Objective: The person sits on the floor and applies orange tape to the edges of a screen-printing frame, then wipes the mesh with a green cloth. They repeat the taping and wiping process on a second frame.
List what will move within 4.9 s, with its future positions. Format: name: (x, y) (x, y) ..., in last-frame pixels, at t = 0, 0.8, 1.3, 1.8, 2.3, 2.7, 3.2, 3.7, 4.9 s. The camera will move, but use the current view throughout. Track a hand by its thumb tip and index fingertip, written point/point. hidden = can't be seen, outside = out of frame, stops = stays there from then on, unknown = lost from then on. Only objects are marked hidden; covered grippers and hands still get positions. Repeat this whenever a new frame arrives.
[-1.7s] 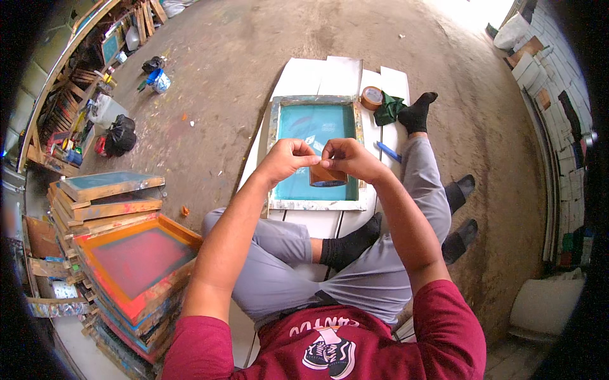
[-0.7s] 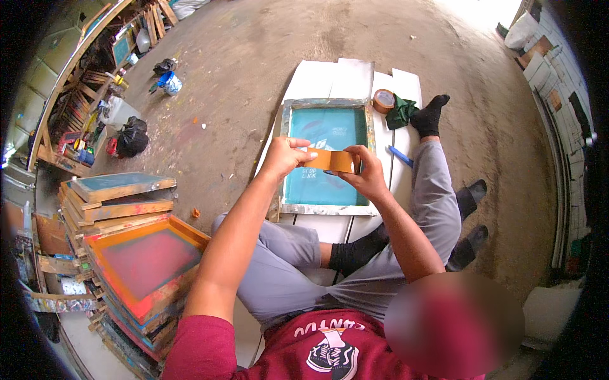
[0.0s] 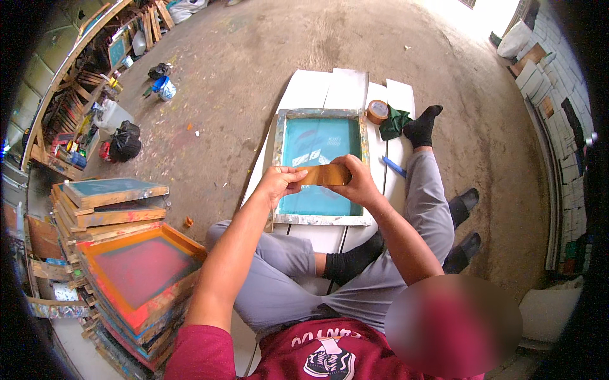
orange tape roll: (337, 175) (347, 173) (387, 191) (383, 194) (373, 193) (383, 194) stops
strip of orange tape: hidden (313, 174) (328, 197) (328, 198) (323, 198) stops
left hand: (305, 171)/(302, 174) (290, 169)/(288, 171) (279, 193)/(277, 197) stops
right hand: (327, 186)/(334, 164) (344, 181)/(344, 169) (381, 208)/(388, 191) (379, 206)/(381, 192) (375, 208)/(374, 188) (356, 219)/(368, 189) (380, 179)/(386, 179) (395, 166)/(403, 165) (370, 213)/(369, 192)

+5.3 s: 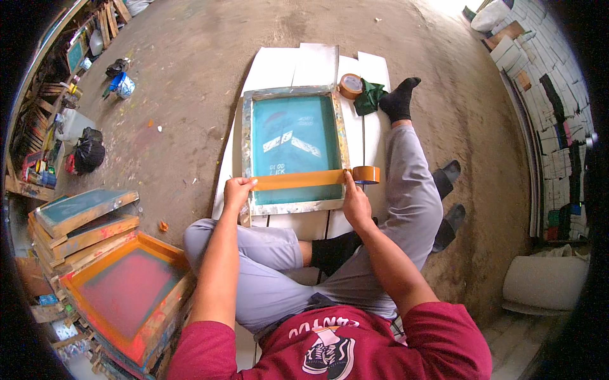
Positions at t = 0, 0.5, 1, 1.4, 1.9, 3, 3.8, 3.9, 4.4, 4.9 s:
orange tape roll: (365, 175) (365, 175) (365, 175) (364, 175) (370, 173) (376, 118) stops
blue utility knife: hidden hidden hidden (363, 170) (373, 158) (368, 138) stops
strip of orange tape: (299, 180) (299, 179) (299, 178) (297, 178) (296, 180) (286, 167) (275, 170) (279, 168) (292, 167) (295, 179)
left hand: (255, 181)/(252, 185) (256, 181)/(252, 185) (256, 180)/(252, 183) (255, 179)/(252, 183) (253, 181)/(251, 185) (273, 164)/(268, 162) (238, 162)/(233, 155) (233, 158)/(228, 151) (234, 165)/(232, 164) (245, 180)/(243, 179)
right hand: (349, 193)/(348, 171) (349, 192)/(349, 172) (351, 202)/(350, 182) (359, 178)/(366, 164) (369, 167)/(376, 170) (288, 175)/(283, 149) (307, 183)/(308, 177) (316, 181)/(317, 175) (351, 166)/(349, 166) (350, 173)/(351, 173)

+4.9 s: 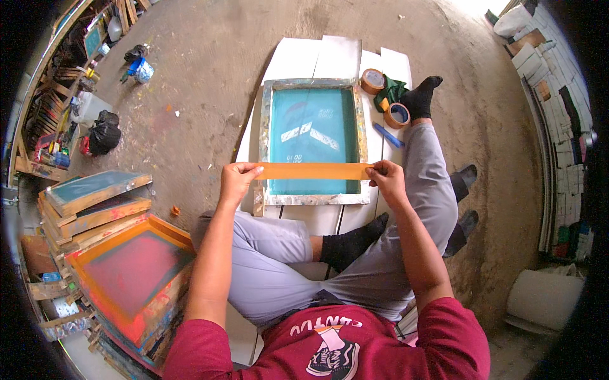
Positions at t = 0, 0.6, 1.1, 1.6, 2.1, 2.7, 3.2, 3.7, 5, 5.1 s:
strip of orange tape: (313, 171) (312, 185) (315, 180) (315, 179) (316, 177) (315, 187) (313, 194) (314, 195) (318, 199) (318, 199)
left hand: (262, 168)/(261, 167) (266, 184)/(264, 183) (265, 179)/(260, 168) (264, 180)/(264, 176) (266, 181)/(266, 176) (269, 189)/(269, 186) (267, 197)/(269, 197) (268, 196)/(268, 198) (273, 202)/(270, 202) (273, 201)/(271, 202)
right hand: (368, 169)/(369, 170) (365, 182)/(366, 181) (367, 180)/(370, 177) (367, 181)/(369, 179) (367, 178)/(369, 177) (364, 190)/(362, 185) (362, 196)/(358, 194) (365, 197)/(358, 196) (360, 204)/(363, 205) (360, 204)/(363, 205)

